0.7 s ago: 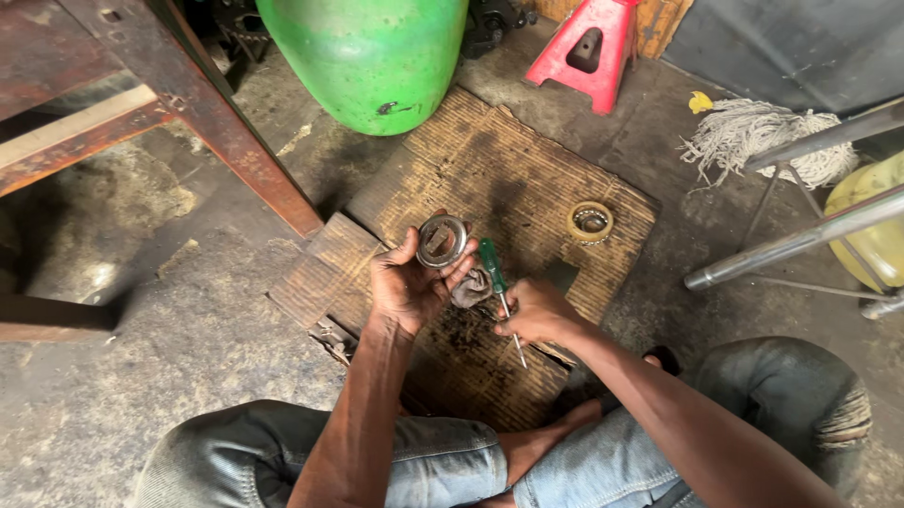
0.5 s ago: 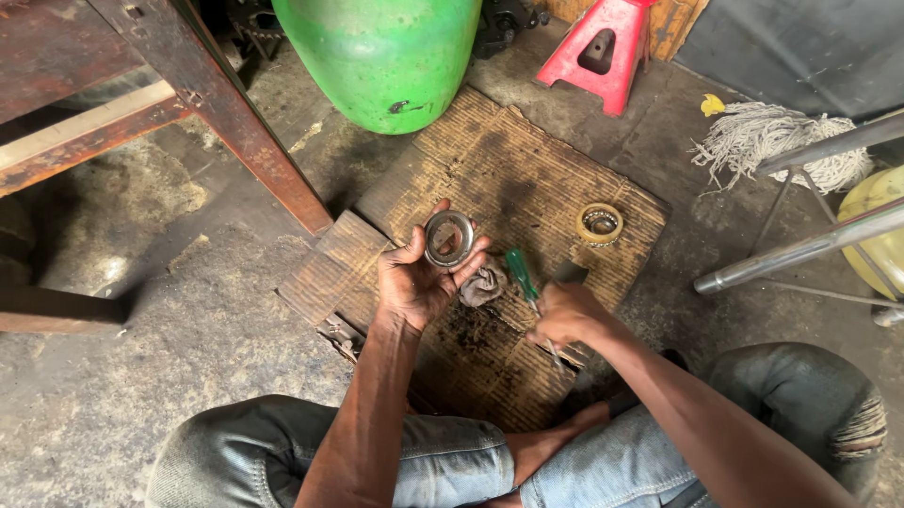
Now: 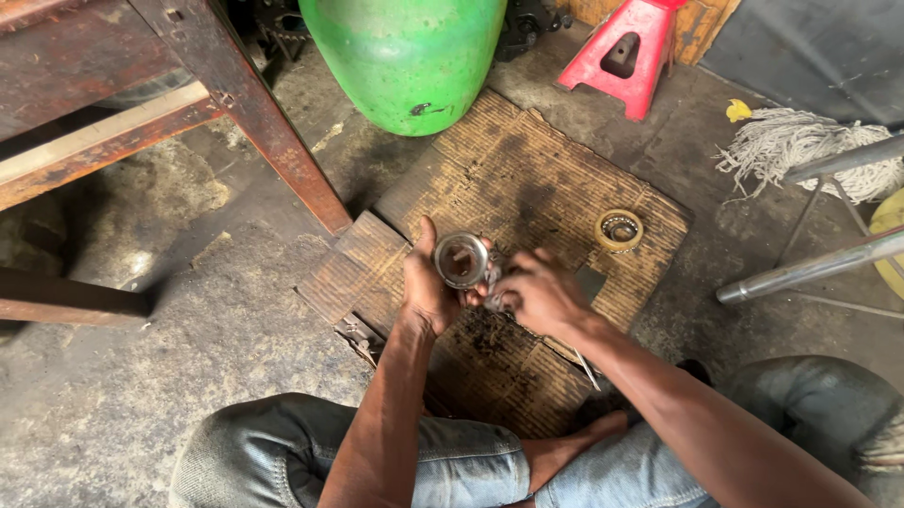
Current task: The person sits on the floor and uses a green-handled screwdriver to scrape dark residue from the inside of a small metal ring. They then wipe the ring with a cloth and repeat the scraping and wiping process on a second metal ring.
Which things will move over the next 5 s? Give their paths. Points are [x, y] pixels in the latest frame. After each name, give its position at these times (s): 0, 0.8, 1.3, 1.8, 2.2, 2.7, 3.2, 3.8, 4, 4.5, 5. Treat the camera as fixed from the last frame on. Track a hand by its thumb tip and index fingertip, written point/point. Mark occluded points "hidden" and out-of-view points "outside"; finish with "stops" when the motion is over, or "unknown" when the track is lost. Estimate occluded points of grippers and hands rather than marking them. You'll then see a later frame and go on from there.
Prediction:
shiny steel bearing ring: [460, 260] [495, 272] [493, 279] [500, 279] [487, 275] [474, 266] [481, 280] [479, 272] [489, 279] [491, 276] [489, 271]
dirty cloth rag: [496, 282] [516, 273] [511, 283] [512, 294] [557, 266] [539, 282] [539, 256] [509, 277] [498, 276] [503, 268] [512, 299]
left hand: [421, 218]/[487, 245] [480, 251]/[504, 258] [477, 251]/[500, 260] [493, 246]/[514, 269] [472, 235]/[519, 261] [457, 230]/[492, 245] [479, 236]/[503, 267] [471, 234]/[494, 254] [483, 243]/[504, 259] [479, 244]/[493, 259] [467, 248]/[489, 253]
right hand: [511, 302]/[499, 291] [513, 270]/[508, 260] [515, 292]/[495, 279] [525, 318]/[504, 316] [561, 260]/[547, 244] [559, 251]/[544, 242] [551, 268]/[542, 230] [517, 275]/[503, 255] [496, 283]/[482, 261] [513, 286]/[492, 266] [520, 279]/[508, 268]

